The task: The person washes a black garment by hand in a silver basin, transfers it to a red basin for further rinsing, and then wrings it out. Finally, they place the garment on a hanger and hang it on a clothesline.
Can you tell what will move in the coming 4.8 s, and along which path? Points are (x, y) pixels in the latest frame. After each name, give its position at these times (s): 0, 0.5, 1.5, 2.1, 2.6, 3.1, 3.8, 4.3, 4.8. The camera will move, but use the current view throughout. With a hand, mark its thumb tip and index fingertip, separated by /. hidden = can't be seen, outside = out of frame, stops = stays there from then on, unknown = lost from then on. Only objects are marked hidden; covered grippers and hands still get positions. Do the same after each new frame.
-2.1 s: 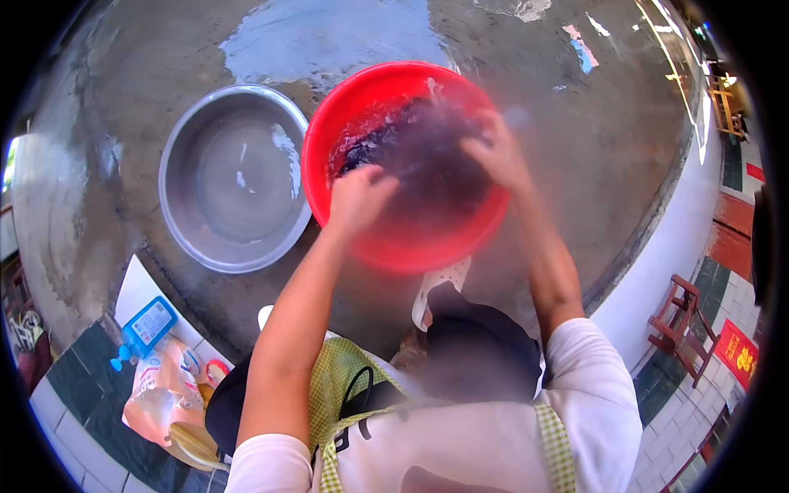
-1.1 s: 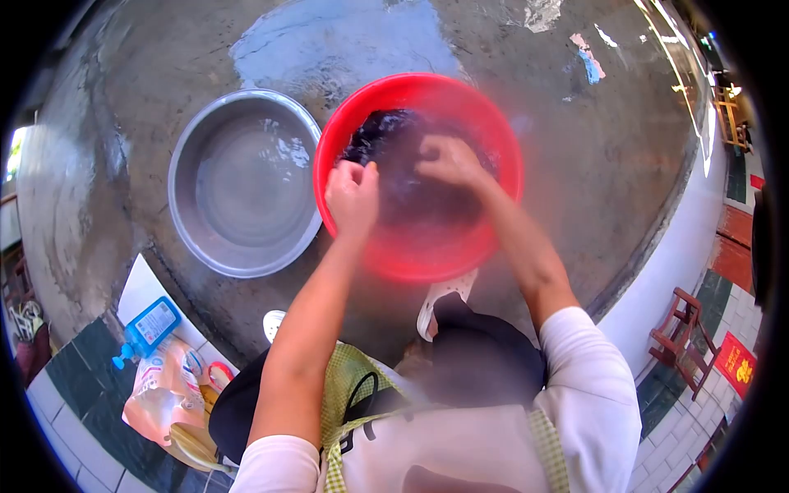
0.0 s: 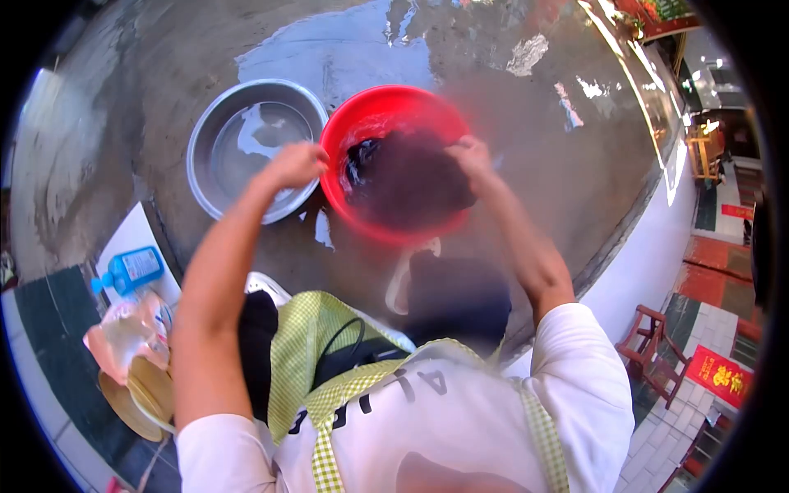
black garment: (407, 176) (569, 104) (451, 163) (456, 190) (414, 128) (396, 122) (411, 147) (419, 143) (462, 135)
left hand: (324, 167)/(325, 157) (260, 167)/(263, 159) (387, 150)/(380, 151) (418, 195)/(428, 149) (334, 56)/(362, 46) (336, 65)/(361, 50) (312, 147)/(311, 145) (323, 173)/(320, 170) (412, 161)/(406, 120)

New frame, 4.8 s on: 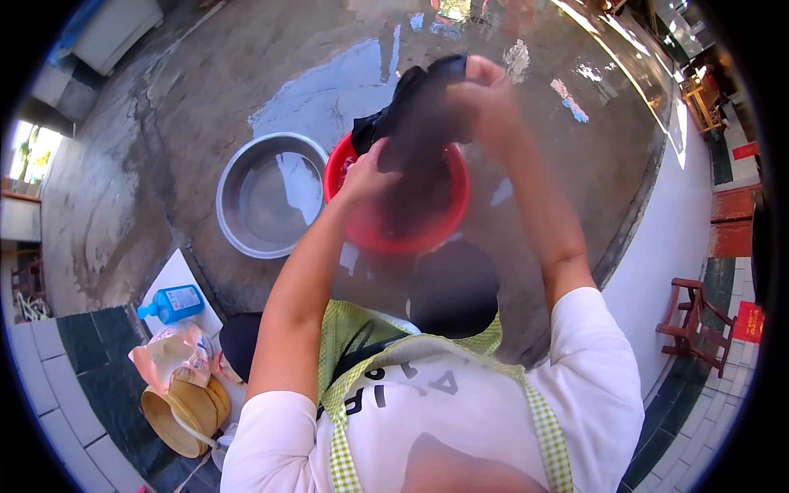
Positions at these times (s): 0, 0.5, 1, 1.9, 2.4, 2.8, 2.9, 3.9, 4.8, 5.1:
black garment: (417, 136) (406, 153) (408, 177) (404, 158) (379, 148) (392, 172) (388, 176) (396, 30) hidden hidden
left hand: (394, 171)/(383, 140) (334, 135)/(338, 138) (367, 219)/(366, 218) (388, 180)/(363, 139) (348, 75)/(342, 77) (351, 191)/(365, 172) (359, 202)/(370, 180) (300, 38)/(298, 43) unknown
right hand: (447, 88)/(474, 89) (457, 69)/(475, 71) (475, 195)/(476, 186) (437, 124)/(434, 108) (410, 196)/(424, 174) (392, 196)/(404, 176) (397, 198)/(406, 178) (496, 14)/(486, 12) unknown

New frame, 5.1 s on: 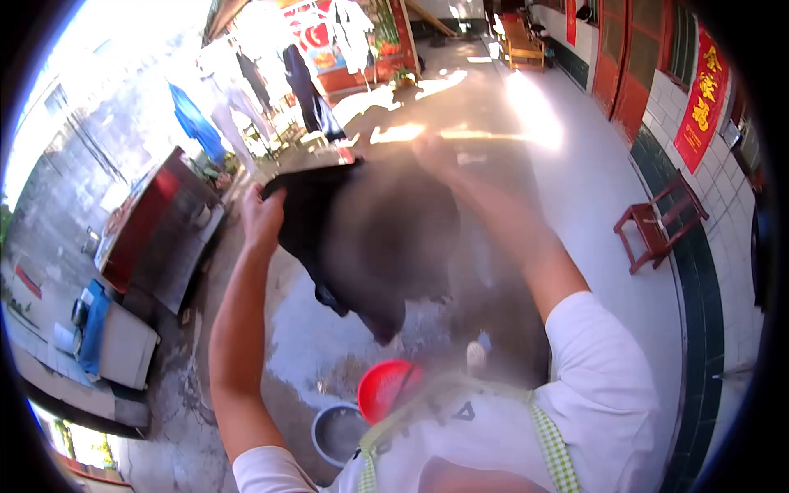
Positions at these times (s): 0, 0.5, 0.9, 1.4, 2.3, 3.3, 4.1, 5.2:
black garment: (364, 240) (404, 174) (397, 150) (379, 126) (365, 86) (373, 70) (365, 65) hidden
left hand: (282, 183)/(278, 181) (368, 67)/(364, 68) (346, 69)/(341, 71) (327, 79)/(327, 77) (316, 73)/(316, 74) (363, 66)/(364, 57) (349, 57)/(350, 57) unknown
right hand: (414, 140)/(413, 142) (408, 150)/(421, 134) (414, 129)/(418, 126) (413, 101)/(414, 98) (376, 54)/(378, 58) (369, 42)/(369, 45) (368, 49)/(368, 59) unknown

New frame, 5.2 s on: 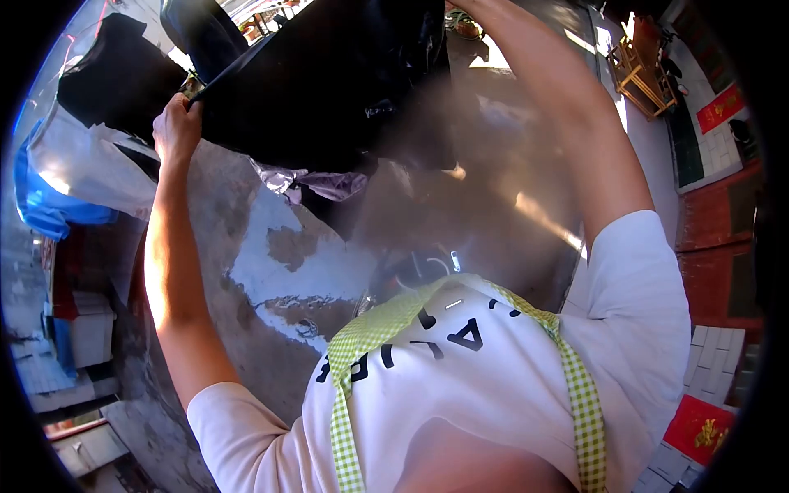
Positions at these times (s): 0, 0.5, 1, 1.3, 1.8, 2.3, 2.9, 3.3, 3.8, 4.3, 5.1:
black garment: hidden (325, 82) (290, 107) (259, 107) (230, 115) (218, 173) (225, 175) (226, 156) (231, 150) (238, 135) (245, 123)

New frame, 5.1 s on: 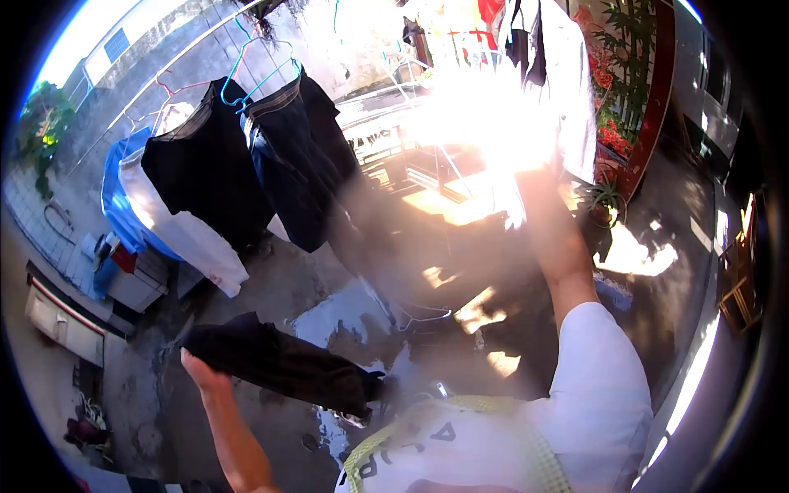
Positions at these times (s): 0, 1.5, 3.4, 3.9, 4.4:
black garment: (284, 364) (274, 277) hidden hidden (536, 151)
dark blue wire hanger: (450, 80) (263, 267) hidden hidden (552, 21)
left hand: (192, 313)/(205, 307) (242, 377)/(220, 352) unknown
right hand: (482, 106)/(477, 102) (199, 221)/(210, 255) unknown

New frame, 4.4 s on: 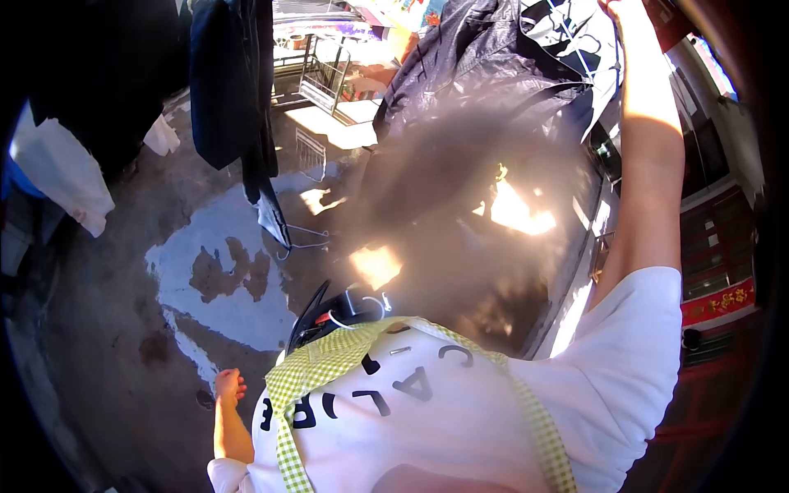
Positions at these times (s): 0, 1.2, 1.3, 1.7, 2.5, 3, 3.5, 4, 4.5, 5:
black garment: (475, 117) (436, 71) (433, 68) (441, 103) (441, 103) (441, 103) (404, 95) (444, 102) (438, 109) (452, 106)
dark blue wire hanger: (571, 31) outside outside outside stops
turquoise hanger: hidden outside outside (595, 18) (606, 62) hidden hidden hidden (526, 14) (526, 14)
white jacket on a hanger: (592, 55) (592, 55) (592, 55) (592, 55) (552, 116) (561, 98) (531, 66) stops

